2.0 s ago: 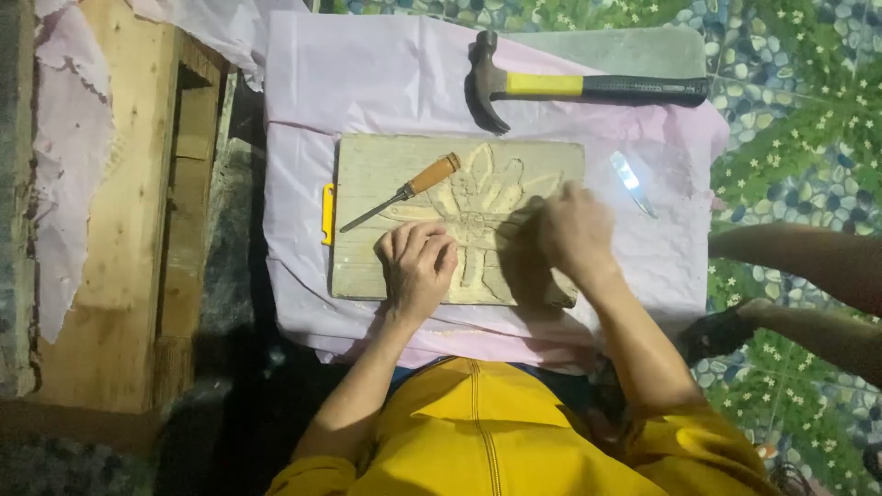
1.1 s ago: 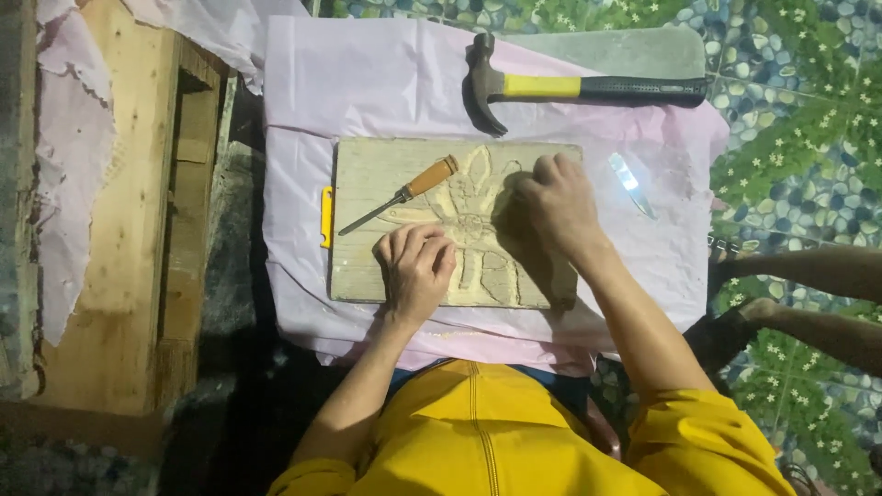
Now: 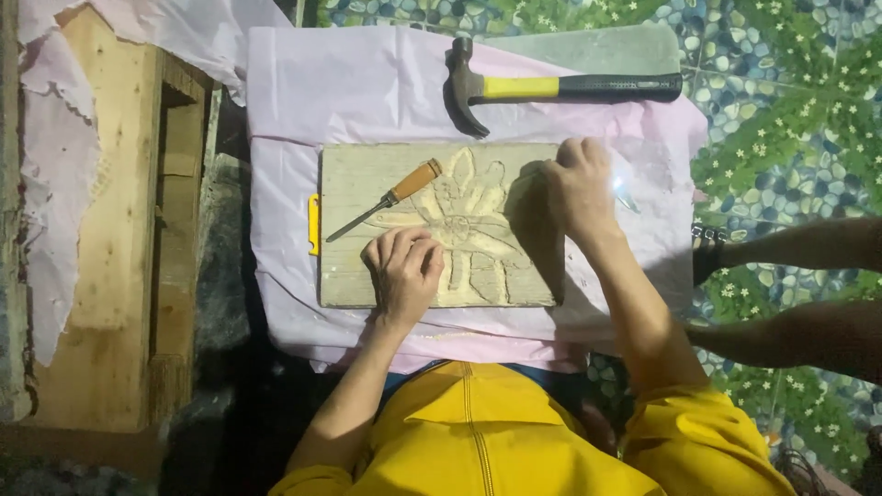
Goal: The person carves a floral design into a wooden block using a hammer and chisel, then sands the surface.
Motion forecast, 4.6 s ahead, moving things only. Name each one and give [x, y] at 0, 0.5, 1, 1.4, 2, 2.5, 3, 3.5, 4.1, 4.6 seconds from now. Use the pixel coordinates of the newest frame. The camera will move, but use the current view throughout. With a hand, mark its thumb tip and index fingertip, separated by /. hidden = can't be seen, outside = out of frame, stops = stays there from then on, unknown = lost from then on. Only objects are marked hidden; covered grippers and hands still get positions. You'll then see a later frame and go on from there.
small gray-blue sandpaper pad: [547, 169] [528, 177] [509, 184] [521, 181] [539, 177] [526, 177] [514, 178] [527, 174] [544, 170] hidden
right hand: [549, 170]/[547, 174] [528, 207]/[532, 213] [511, 184]/[512, 190] [522, 179]/[525, 181] [550, 182]/[548, 185] [513, 223]/[515, 231] [520, 187]/[520, 188] [530, 177]/[533, 179] [550, 174]/[542, 175] [509, 214]/[510, 209]

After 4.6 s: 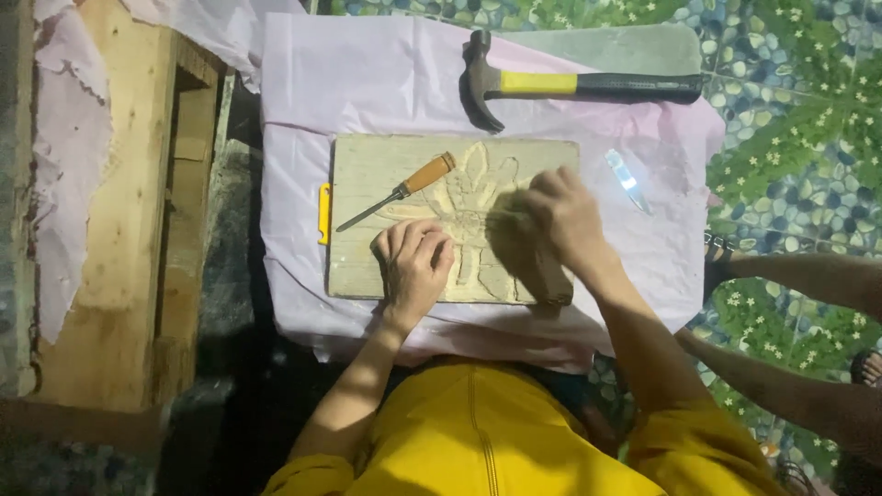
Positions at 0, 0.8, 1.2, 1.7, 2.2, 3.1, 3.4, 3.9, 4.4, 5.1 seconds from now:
small gray-blue sandpaper pad: hidden hidden hidden [509, 180] [496, 204] [549, 169] hidden hidden hidden [495, 200]
right hand: [522, 211]/[523, 206] [509, 173]/[517, 174] [525, 185]/[523, 182] [511, 185]/[516, 191] [499, 207]/[506, 209] [556, 172]/[557, 175] [549, 171]/[551, 172] [565, 168]/[564, 171] [545, 176]/[548, 180] [502, 203]/[501, 207]

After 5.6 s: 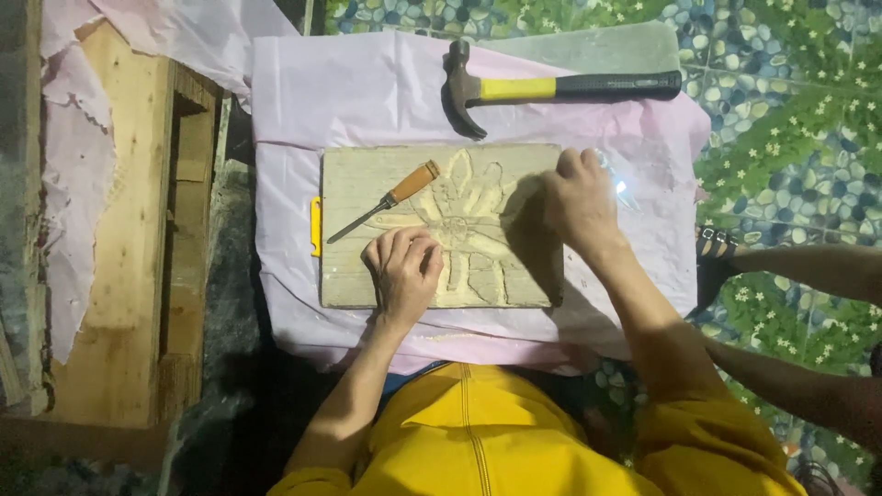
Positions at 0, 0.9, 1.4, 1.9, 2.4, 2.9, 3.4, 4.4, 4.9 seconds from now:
small gray-blue sandpaper pad: hidden hidden hidden hidden [548, 172] [503, 315] [531, 230] [525, 246] [532, 260]
left hand: [438, 245]/[436, 248] [439, 245]/[436, 248] [440, 247]/[438, 250] [440, 247]/[437, 249] [441, 246]/[436, 248] [501, 312]/[487, 272] [461, 252]/[453, 243] stops
right hand: [550, 184]/[550, 184] [537, 182]/[539, 186] [544, 170]/[545, 176] [551, 162]/[554, 172] [552, 175]/[552, 175] [486, 327]/[487, 322] [537, 233]/[523, 228] [530, 254]/[529, 250] [541, 269]/[536, 265]

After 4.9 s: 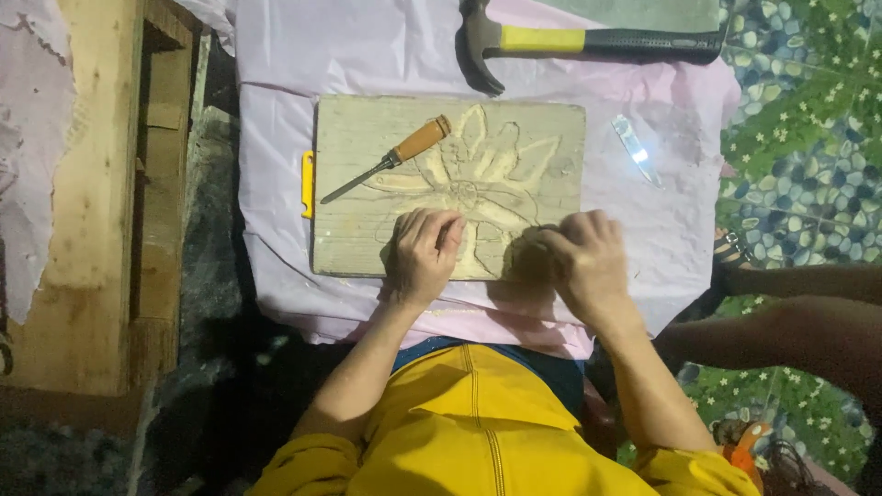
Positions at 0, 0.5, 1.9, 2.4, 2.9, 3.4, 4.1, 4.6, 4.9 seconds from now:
claw hammer with yellow and black handle: [573, 41] [573, 41] [573, 41] [573, 41] [568, 55] [659, 92] [628, 238] [604, 240] [610, 239]
wood-handled chisel: [391, 158] [391, 158] [391, 158] [402, 163] [395, 165] [425, 117] [468, 120] [479, 110] [495, 117]
small gray-blue sandpaper pad: [539, 236] [511, 235] [521, 240] [592, 171] [595, 142] [598, 106] stops
left hand: [464, 217]/[461, 216] [464, 218]/[462, 218] [461, 217]/[458, 216] [424, 167]/[414, 149] [425, 171]/[414, 147] [447, 127]/[448, 90] [485, 108]/[486, 88] [495, 107]/[507, 76] [510, 113]/[527, 91]
right hand: [547, 245]/[542, 241] [518, 237]/[511, 240] [521, 248]/[520, 253] [595, 176]/[588, 175] [592, 63]/[594, 52] [668, 152]/[672, 125] [622, 254]/[602, 248] [592, 263]/[585, 248] [596, 261]/[587, 246]

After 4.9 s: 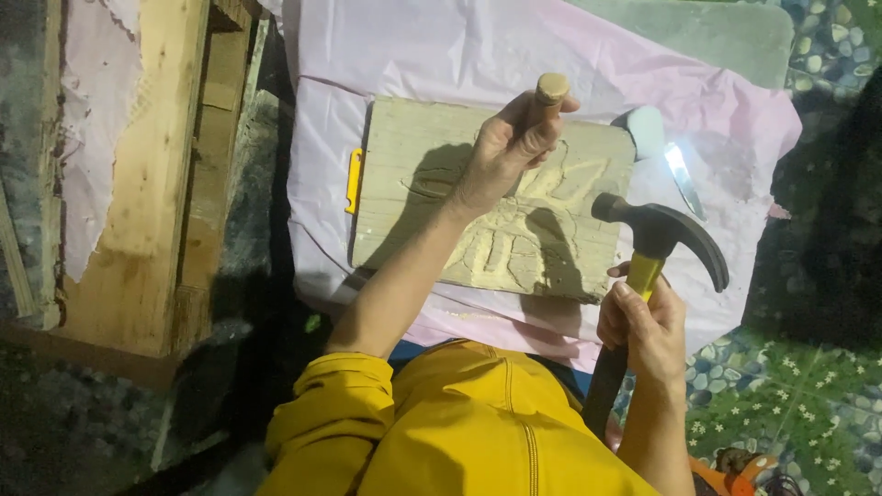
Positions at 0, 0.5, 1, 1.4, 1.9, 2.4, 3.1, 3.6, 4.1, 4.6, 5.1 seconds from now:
claw hammer with yellow and black handle: [641, 278] [646, 279] [656, 277] [668, 276] [669, 277] [678, 257] [742, 203] [751, 233] [733, 238] [741, 243] [749, 251]
wood-handled chisel: [536, 134] [547, 132] [557, 141] [552, 136] [552, 136] [561, 139] [574, 139] [571, 136] [571, 143] [577, 155] [568, 142]
left hand: [553, 132]/[573, 108] [562, 131]/[586, 115] [558, 126]/[597, 124] [575, 150]/[569, 114] [576, 152]/[566, 111] [594, 155]/[585, 124] [598, 152]/[594, 146] [595, 155]/[600, 135] [592, 166]/[599, 139] [593, 176]/[608, 145] [582, 161]/[594, 127]
right hand: [621, 287]/[614, 270] [622, 288]/[617, 272] [632, 284]/[624, 267] [634, 284]/[633, 263] [634, 281]/[632, 262] [648, 256]/[637, 237] [691, 193]/[681, 174] [697, 227]/[685, 209] [685, 230]/[674, 213] [680, 231]/[672, 205] [693, 237]/[684, 214]

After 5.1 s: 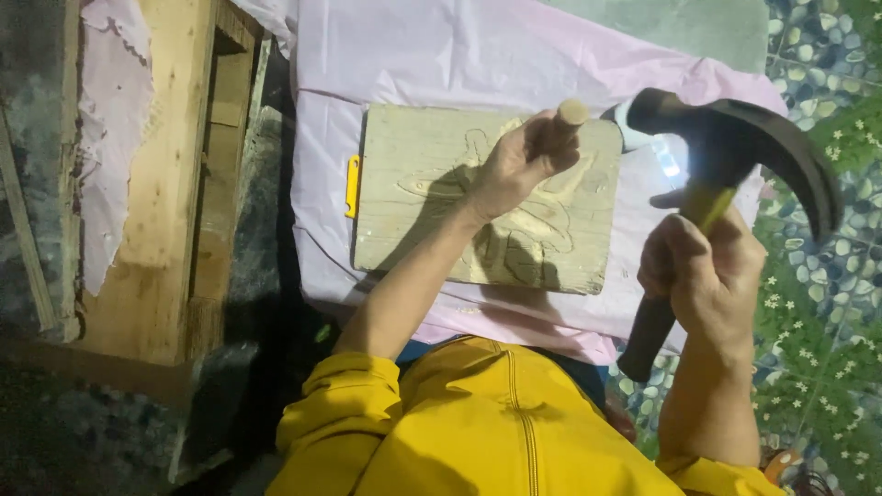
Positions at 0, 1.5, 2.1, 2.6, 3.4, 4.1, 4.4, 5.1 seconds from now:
claw hammer with yellow and black handle: [700, 214] [711, 229] [681, 235] [705, 246] [696, 256] [688, 256] [673, 254] [667, 263]
wood-handled chisel: [554, 141] [565, 155] [571, 169] [539, 160] [549, 183] [530, 171] [531, 175] [527, 181]
left hand: [569, 159]/[578, 125] [588, 182]/[603, 149] [592, 195]/[594, 184] [575, 182]/[564, 181] [587, 206]/[566, 203] [560, 193]/[552, 189] [565, 197]/[559, 195] [574, 201]/[537, 204]
right hand: [677, 222]/[667, 200] [689, 234]/[675, 219] [655, 244]/[646, 223] [683, 250]/[669, 237] [667, 263]/[663, 237] [662, 263]/[654, 244] [646, 266]/[637, 244] [646, 271]/[623, 252]

